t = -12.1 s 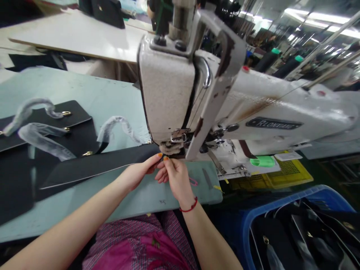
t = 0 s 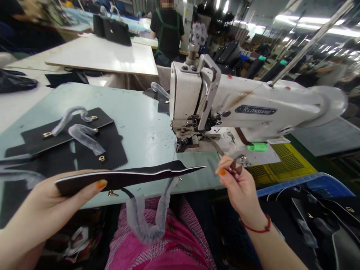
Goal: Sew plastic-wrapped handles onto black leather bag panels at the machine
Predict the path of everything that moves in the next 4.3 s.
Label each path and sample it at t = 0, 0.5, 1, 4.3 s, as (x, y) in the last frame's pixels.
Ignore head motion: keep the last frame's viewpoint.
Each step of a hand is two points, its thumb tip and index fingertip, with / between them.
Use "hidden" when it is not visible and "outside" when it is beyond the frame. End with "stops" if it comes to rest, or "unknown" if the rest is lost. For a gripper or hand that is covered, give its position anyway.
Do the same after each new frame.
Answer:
black leather panel with plastic-wrapped handle: hidden (131, 167) hidden (148, 148)
black leather panel with plastic-wrapped handle: (93, 149) (93, 149) (93, 149) (162, 229)
pink thread snips: (233, 167) (212, 172) (200, 166) (205, 161)
right hand: (219, 169)/(218, 176) (206, 173)/(208, 175) (199, 167)/(199, 164) (184, 204)/(167, 196)

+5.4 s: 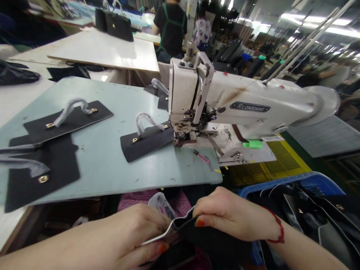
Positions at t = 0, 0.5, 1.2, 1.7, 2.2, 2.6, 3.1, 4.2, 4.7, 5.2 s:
black leather panel with plastic-wrapped handle: (194, 240) (195, 224) (161, 221) (167, 219) (165, 214) (158, 212) (156, 208) (156, 207) (155, 205) (144, 162)
left hand: (167, 245)/(175, 263) (142, 214)/(155, 220) (137, 193)/(137, 184) (148, 195)/(143, 202) (151, 193)/(148, 201) (151, 194)/(149, 200) (151, 193)/(151, 201) (159, 199)/(159, 206) (143, 186)/(143, 192) (133, 205)/(143, 196)
right hand: (195, 222)/(190, 233) (238, 184)/(234, 194) (187, 199)/(174, 192) (192, 200)/(180, 201) (183, 191)/(179, 200) (175, 188)/(175, 198) (168, 186)/(169, 199) (161, 180)/(165, 191) (170, 175)/(172, 187) (193, 174)/(177, 174)

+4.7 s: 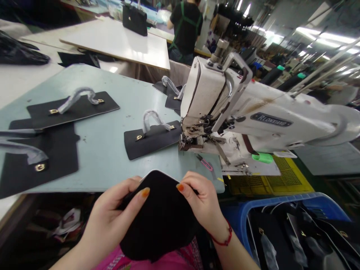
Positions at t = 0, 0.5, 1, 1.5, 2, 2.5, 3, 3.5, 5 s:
black leather panel with plastic-wrapped handle: (159, 216) (150, 165) (150, 184) (166, 131) (169, 136) (170, 137) (170, 134) (170, 135) (162, 130)
left hand: (146, 192)/(145, 198) (135, 213)/(146, 203) (136, 217)/(138, 205) (170, 145)/(167, 145) (173, 134)/(172, 132) (174, 133)/(173, 134) (174, 141)/(173, 142) (175, 140)/(172, 142) (175, 143)/(173, 144)
right hand: (178, 184)/(178, 197) (200, 184)/(181, 181) (166, 209)/(156, 213) (176, 155)/(171, 165) (182, 143)/(175, 152) (182, 142)/(174, 152) (181, 143)/(176, 152) (182, 143)/(175, 155) (181, 143)/(179, 154)

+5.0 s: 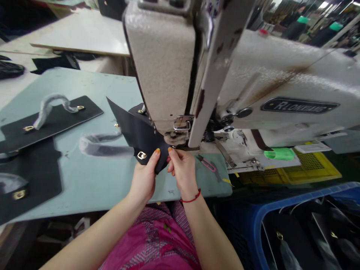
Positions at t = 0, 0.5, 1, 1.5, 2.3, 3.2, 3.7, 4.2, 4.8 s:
black leather panel with plastic-wrapped handle: (138, 112) (138, 112) (138, 112) (129, 102) (145, 95) (147, 93) hidden hidden (132, 98)
black leather panel with plastic-wrapped handle: (141, 137) (139, 153) (132, 153) (132, 153) (132, 153) (132, 153) (132, 153) (136, 157) (132, 166)
pink thread snips: (207, 164) (207, 164) (199, 169) (190, 175) (170, 159) (146, 141) (179, 188) (207, 169) (207, 169)
left hand: (161, 151)/(161, 150) (173, 163)/(178, 160) (136, 127)/(144, 114) (152, 116)/(159, 105) (148, 103)/(153, 90) (148, 100)/(152, 87) unknown
right hand: (170, 148)/(168, 163) (184, 152)/(180, 155) (206, 162)/(206, 160) (185, 177)/(186, 175) (166, 161)/(171, 168) (154, 136)/(146, 145) (179, 194)/(176, 194) (176, 161)/(177, 169) (172, 161)/(177, 174)

